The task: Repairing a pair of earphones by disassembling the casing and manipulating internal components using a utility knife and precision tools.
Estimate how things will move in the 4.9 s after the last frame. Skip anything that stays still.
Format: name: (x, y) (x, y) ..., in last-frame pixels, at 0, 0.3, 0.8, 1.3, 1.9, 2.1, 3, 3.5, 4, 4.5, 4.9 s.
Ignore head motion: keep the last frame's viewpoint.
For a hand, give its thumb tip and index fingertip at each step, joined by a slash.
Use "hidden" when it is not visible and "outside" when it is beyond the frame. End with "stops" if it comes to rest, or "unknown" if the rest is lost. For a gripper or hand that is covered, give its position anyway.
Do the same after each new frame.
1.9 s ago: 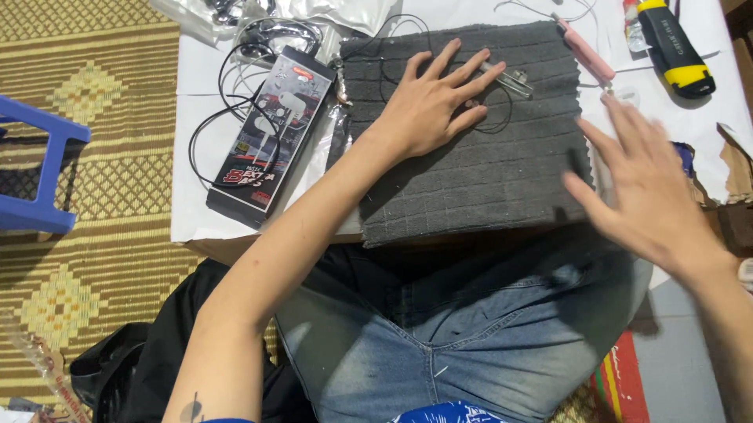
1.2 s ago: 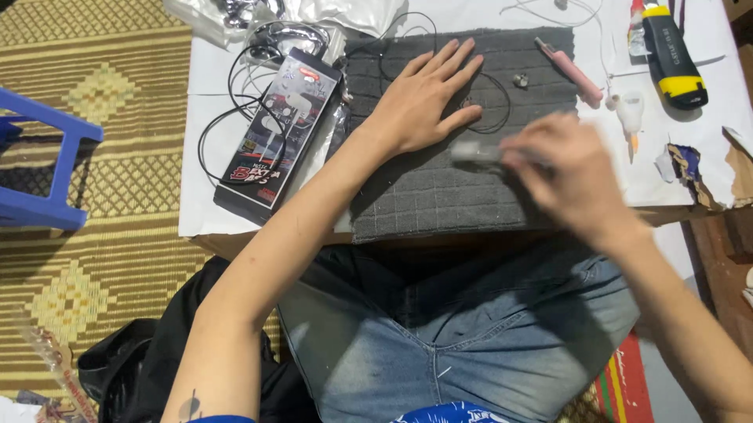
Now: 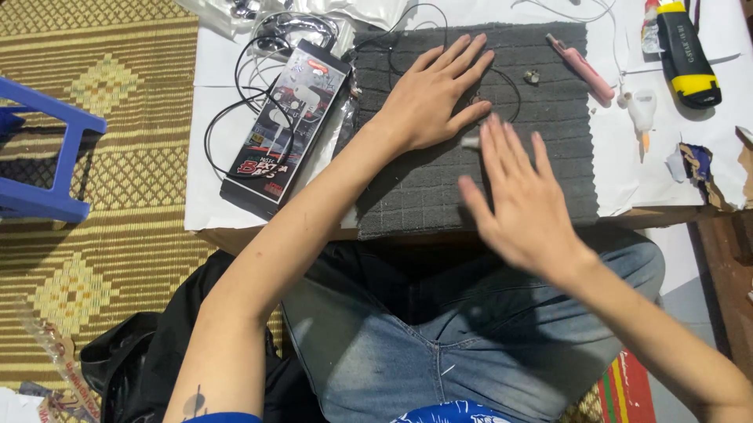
small clear spray bottle: (473, 142) (490, 192) (474, 188) (507, 158) (550, 117) (555, 108) (554, 84) (540, 58) (507, 90) (491, 88) (478, 87)
black wired earphones: (518, 94) (518, 94) (518, 94) (493, 73) (468, 59) (470, 54) (477, 51) (462, 25) (460, 26) (458, 26) (453, 28)
left hand: (486, 105)/(488, 51) (486, 106)/(487, 53) (487, 107)/(487, 54) (476, 55)/(482, 46) (448, 59)/(444, 64) (456, 61)/(448, 58) (473, 60)/(467, 65) (458, 31)/(454, 37) (455, 31)/(451, 35) stops
right hand: (464, 186)/(489, 128) (454, 266)/(486, 196) (464, 242)/(491, 177) (511, 170)/(511, 150) (564, 103)/(527, 87) (556, 103)/(541, 64) (557, 71)/(533, 73) (553, 58)/(534, 50) (522, 93)/(504, 77) (483, 86)/(469, 71) (496, 88)/(477, 72)

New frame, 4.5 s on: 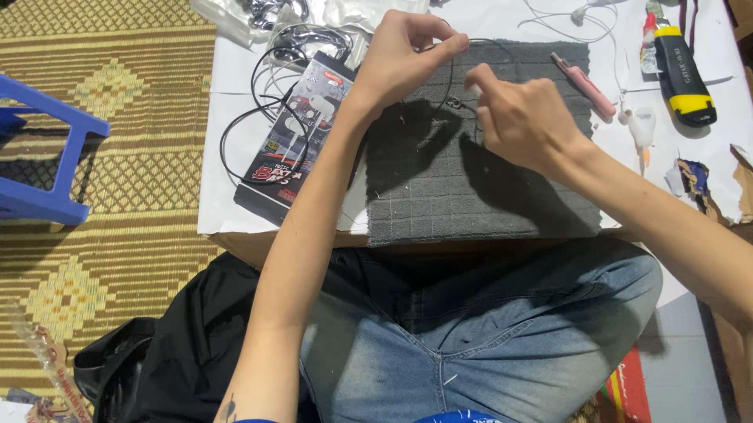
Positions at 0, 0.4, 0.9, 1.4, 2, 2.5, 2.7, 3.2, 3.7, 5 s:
small clear spray bottle: (497, 100) (485, 98) (575, 60) (571, 95) (565, 106) stops
black wired earphones: (473, 40) (469, 41) (451, 45) (467, 44) (464, 40) (467, 29) (480, 41) (488, 66) (479, 50) (483, 69)
pink utility knife: (586, 87) (586, 87) (586, 87) (586, 87) (586, 87) (602, 63) (541, 83) (589, 133) (545, 123) (532, 140)
small earbud casing piece: hidden hidden (504, 127) (504, 127) (516, 120) (517, 121) hidden hidden hidden hidden
left hand: (466, 44)/(461, 47) (460, 45)/(456, 47) (410, 31)/(402, 41) (450, 51)/(448, 34) (445, 39)/(435, 46) (449, 42)/(451, 41) (477, 54)/(481, 49) (486, 80)/(488, 72) (468, 65)/(465, 63) (485, 85)/(485, 81)
right hand: (489, 97)/(477, 82) (502, 99)/(484, 84) (574, 68)/(589, 39) (564, 97)/(581, 84) (533, 112)/(540, 111) (580, 61)/(604, 41) (503, 80)/(497, 68) (485, 87)/(496, 51) (490, 79)/(494, 49) (489, 86)/(483, 62)

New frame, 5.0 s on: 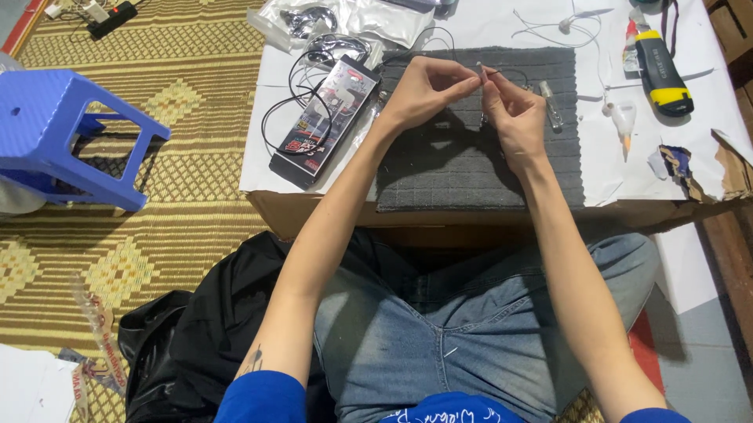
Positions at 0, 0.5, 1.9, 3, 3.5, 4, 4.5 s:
black wired earphones: (478, 75) (478, 68) (470, 55) (461, 73) (467, 71) stops
pink utility knife: (484, 80) (488, 75) (481, 72) (468, 79) (491, 72) (469, 80) (475, 77)
left hand: (479, 87)/(480, 85) (471, 77)/(470, 61) (467, 71)/(463, 49) (460, 84)/(461, 83) (458, 83)/(456, 77) (462, 87)/(461, 80) (464, 83)/(461, 81)
right hand: (483, 88)/(479, 71) (487, 83)/(481, 72) (475, 82)/(474, 67) (467, 88)/(465, 71) (492, 78)/(482, 64) (469, 87)/(461, 74) (477, 84)/(468, 73)

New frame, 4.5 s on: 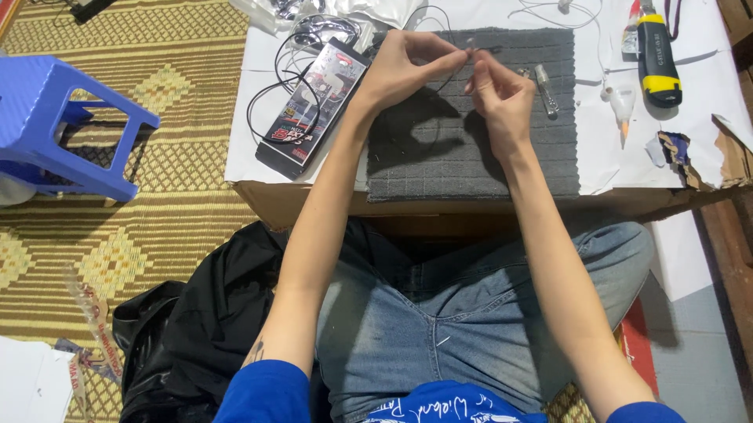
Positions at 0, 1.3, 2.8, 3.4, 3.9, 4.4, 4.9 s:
black wired earphones: (467, 53) (461, 58) (455, 54) (453, 49) (451, 52) (459, 54) (458, 57)
left hand: (463, 66)/(461, 63) (461, 64)/(460, 67) (452, 53)/(449, 60) (450, 53)/(451, 51) (451, 60)/(449, 60) (455, 68)/(456, 66) (455, 68)/(453, 70)

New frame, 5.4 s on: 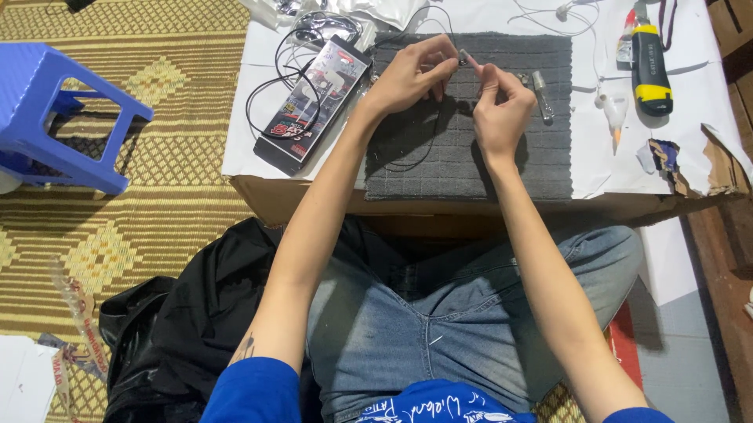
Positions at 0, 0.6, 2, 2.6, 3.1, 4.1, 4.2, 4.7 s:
left hand: (456, 66)/(456, 68) (460, 71)/(456, 71) (460, 68)/(459, 65) (459, 61)/(461, 63) (459, 58)/(460, 66) (459, 57)/(454, 79) stops
right hand: (485, 63)/(476, 61) (485, 62)/(474, 66) (482, 65)/(468, 75) stops

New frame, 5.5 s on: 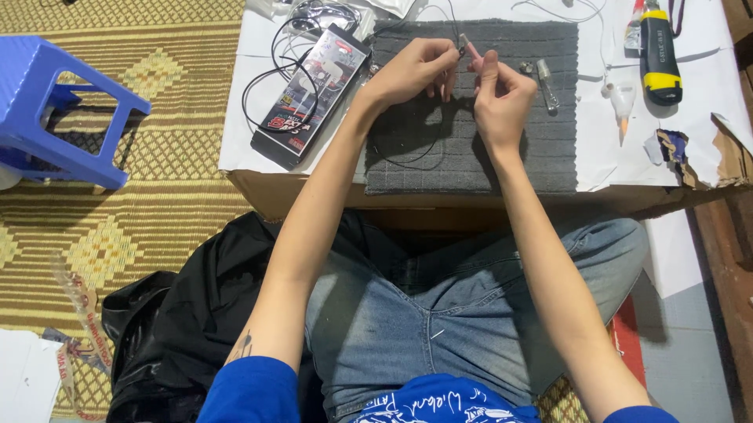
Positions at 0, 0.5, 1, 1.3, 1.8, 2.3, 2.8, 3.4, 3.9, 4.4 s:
left hand: (458, 54)/(453, 75) (458, 57)/(452, 78) (458, 55)/(468, 72) (459, 54)/(457, 73) (457, 55)/(455, 66) (447, 52)/(447, 61) (456, 41)/(449, 56) (452, 45)/(457, 46) (449, 39)/(453, 38) (453, 45)/(456, 36)

